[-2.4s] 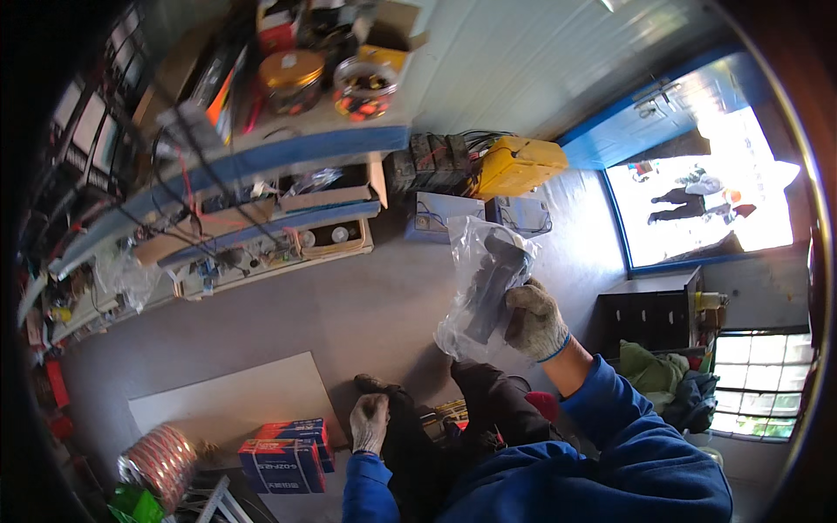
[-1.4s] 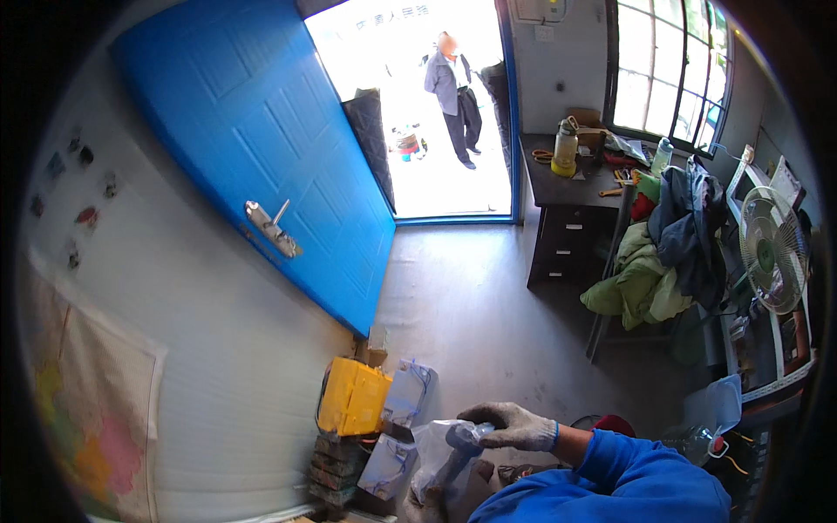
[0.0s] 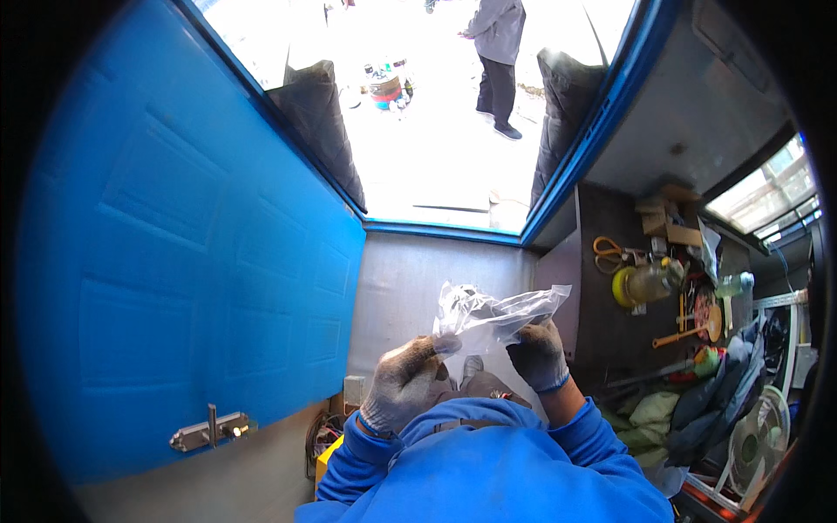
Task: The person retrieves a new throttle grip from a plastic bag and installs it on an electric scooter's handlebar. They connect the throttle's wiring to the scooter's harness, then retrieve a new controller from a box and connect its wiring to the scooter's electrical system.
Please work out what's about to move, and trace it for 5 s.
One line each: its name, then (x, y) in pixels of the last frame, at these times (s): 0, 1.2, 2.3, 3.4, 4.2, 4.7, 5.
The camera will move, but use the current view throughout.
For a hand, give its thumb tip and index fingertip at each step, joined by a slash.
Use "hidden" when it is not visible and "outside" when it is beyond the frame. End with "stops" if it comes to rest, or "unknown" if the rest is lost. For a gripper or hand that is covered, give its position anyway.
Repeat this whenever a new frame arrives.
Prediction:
black throttle grip with cable: (473, 371) (423, 84) (425, 34) outside outside outside outside
clear plastic bag: (494, 318) (414, 82) (495, 50) (444, 2) outside outside outside
left hand: (433, 360)/(452, 341) (408, 100)/(413, 103) (417, 30)/(424, 40) outside/(436, 1) outside outside outside
right hand: (518, 331)/(512, 308) (441, 63)/(431, 77) (516, 41)/(517, 42) outside outside outside outside

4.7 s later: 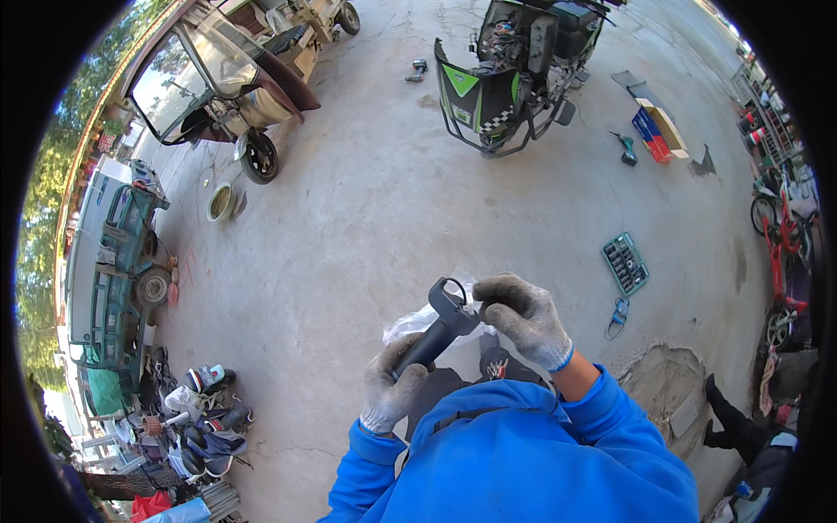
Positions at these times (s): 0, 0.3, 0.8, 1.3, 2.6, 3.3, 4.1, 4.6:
black throttle grip with cable: (435, 337) (392, 238) (358, 137) (368, 50) (388, 14) (394, 28) (413, 2) (413, 11)
clear plastic bag: (413, 326) (380, 224) (354, 129) (367, 52) (404, 33) (412, 22) (420, 10) (425, 17)
scooter harness wire with white connector: hidden hidden hidden hidden hidden hidden (479, 10) (492, 42)
left hand: (423, 367)/(420, 338) (376, 270)/(376, 249) (330, 148)/(341, 144) (344, 53)/(352, 62) (387, 20)/(392, 26) (393, 46)/(396, 48) (411, 5)/(411, 11) (411, 8)/(413, 14)
right hand: (486, 310)/(477, 293) (417, 210)/(412, 205) (387, 124)/(386, 125) (394, 41)/(395, 39) (477, 21)/(485, 21) outside outside (491, 55)/(495, 61)

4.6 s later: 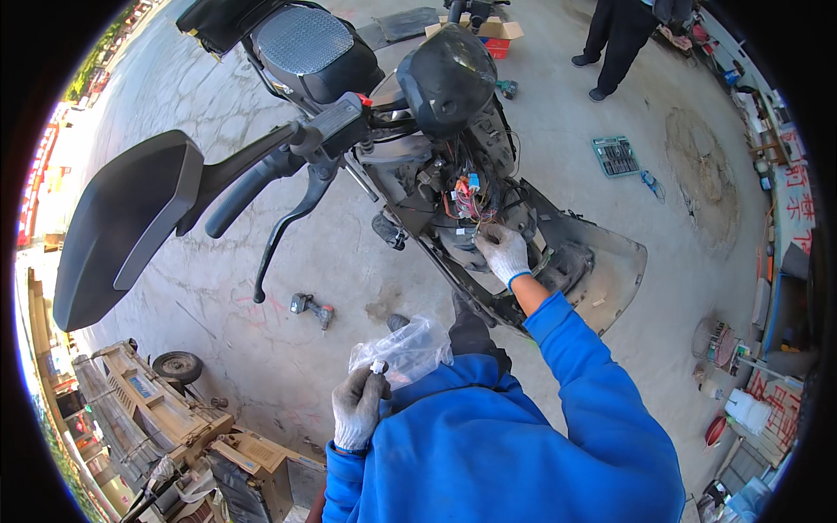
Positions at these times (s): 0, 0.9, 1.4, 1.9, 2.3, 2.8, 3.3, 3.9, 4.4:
black throttle grip with cable: (379, 369) (357, 355) (382, 333) (448, 267) (443, 253) (448, 241) (446, 247) (438, 252) (402, 275)
clear plastic bag: (405, 349) (384, 346) (416, 342) (474, 307) (483, 295) (482, 290) (482, 290) (450, 282) (359, 311)
scooter harness wire with white connector: (480, 231) (477, 251) (495, 250) (475, 239) (475, 224) (469, 213) (472, 219) (498, 222) (506, 230)
left hand: (376, 374)/(384, 370) (353, 364)/(362, 358) (377, 339)/(390, 334) (440, 299)/(445, 293) (452, 278)/(454, 277) (451, 276)/(453, 275) (446, 276)/(450, 274) (407, 288)/(416, 288) (357, 329)/(364, 325)
right hand: (478, 237)/(483, 233) (487, 237)/(481, 241) (503, 235)/(495, 242) (471, 237)/(468, 244) (470, 232)/(464, 240) (469, 230)/(457, 236) (475, 234)/(461, 236) (501, 226)/(488, 233) (511, 226)/(500, 233)

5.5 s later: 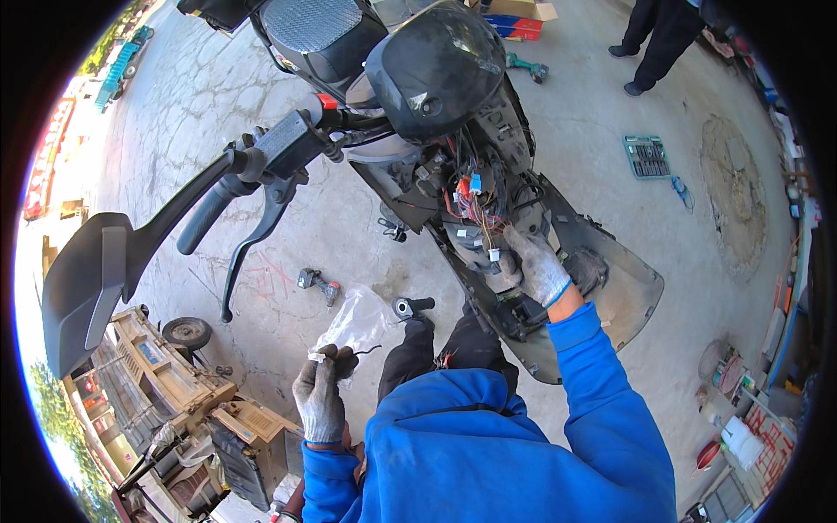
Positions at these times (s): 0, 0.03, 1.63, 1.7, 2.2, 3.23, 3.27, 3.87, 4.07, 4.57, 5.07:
black throttle grip with cable: (412, 307) (412, 307) (385, 335) (385, 342) (361, 388) (359, 361) (359, 359) (355, 376) (349, 387) (361, 415) (375, 413)
clear plastic bag: (357, 323) (357, 323) (340, 346) (344, 346) (342, 367) (342, 351) (342, 351) (337, 357) (333, 365) (342, 393) (365, 396)
scooter harness wire with white connector: (494, 255) (495, 254) (476, 266) (476, 266) hidden hidden hidden hidden hidden hidden hidden
left hand: (322, 357)/(333, 347) (322, 358)/(334, 347) (325, 385)/(335, 371) (333, 386)/(342, 371) (358, 400)/(357, 377) (354, 389)/(359, 377) (355, 389)/(360, 376) (346, 393)/(349, 381) (338, 398)/(341, 387) (356, 428)/(364, 414) (378, 427)/(388, 411)
right hand: (507, 230)/(495, 247) (507, 230)/(495, 247) (384, 380)/(376, 357) (367, 402)/(358, 376) (355, 397)/(363, 387) (351, 373)/(352, 365) (353, 372)/(353, 364) (375, 371)/(362, 370) (367, 389)/(356, 383) (365, 416)/(363, 408) (377, 421)/(381, 409)

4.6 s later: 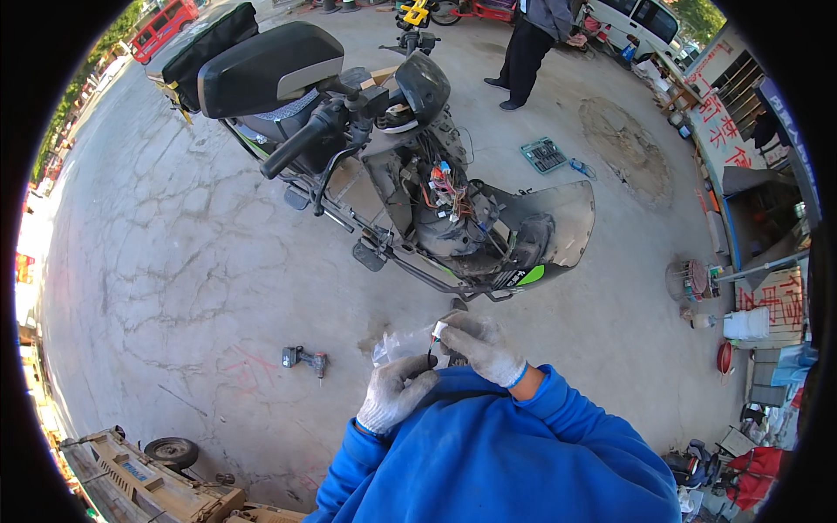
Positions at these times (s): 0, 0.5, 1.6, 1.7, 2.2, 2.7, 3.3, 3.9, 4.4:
black throttle grip with cable: (433, 350) (444, 346) (466, 281) (455, 276) (458, 310) (533, 330) (554, 323) (575, 330) (613, 418)
clear plastic bag: (403, 345) (428, 333) (418, 284) (406, 285) (410, 250) (413, 299) (454, 291) (528, 310) (606, 393)
left hand: (431, 375)/(430, 363) (452, 359)/(453, 345) (407, 311)/(405, 290) (399, 310)/(399, 288) (392, 330)/(388, 310) (383, 329)/(376, 311) (415, 309)/(412, 295) (492, 316)/(490, 310) (609, 360)/(609, 358)
right hand: (442, 330)/(434, 335) (450, 348)/(447, 341) (476, 308)/(467, 300) (471, 312)/(462, 304) (423, 334)/(415, 302) (498, 317)/(498, 331) (520, 309)/(517, 324) (544, 320)/(539, 324) (595, 412)/(594, 409)

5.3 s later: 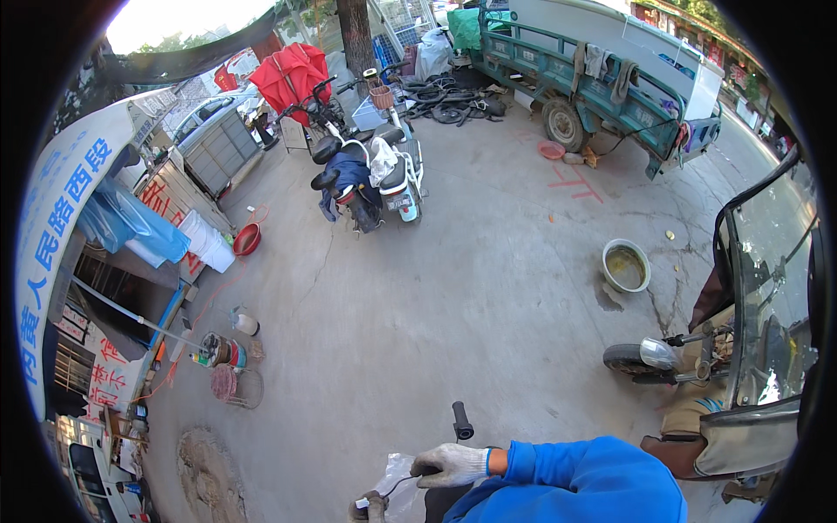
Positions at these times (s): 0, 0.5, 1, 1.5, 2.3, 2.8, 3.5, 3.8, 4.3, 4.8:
black throttle grip with cable: (462, 421) (306, 400) (260, 318) (255, 216) (237, 147) (233, 145) (213, 160) (210, 163) (210, 158) (211, 155)
clear plastic bag: (398, 484) (301, 407) (266, 307) (247, 225) (237, 183) (237, 152) (207, 172) (204, 176) (203, 171) (204, 167)
left hand: (372, 497)/(374, 495) (271, 405)/(274, 404) (240, 308)/(243, 309) (229, 225)/(231, 227) (256, 177)/(245, 171) (244, 152)/(239, 152) (219, 161)/(213, 163) (215, 164)/(210, 167) (216, 159)/(210, 162) (217, 155)/(211, 160)
right hand: (421, 482)/(417, 473) (337, 399)/(328, 392) (283, 328)/(274, 323) (249, 221)/(246, 224) (246, 136)/(243, 139) (236, 121)/(234, 124) (216, 151)/(213, 151) (211, 158)/(208, 157) (211, 152)/(205, 153) (212, 148)/(209, 150)

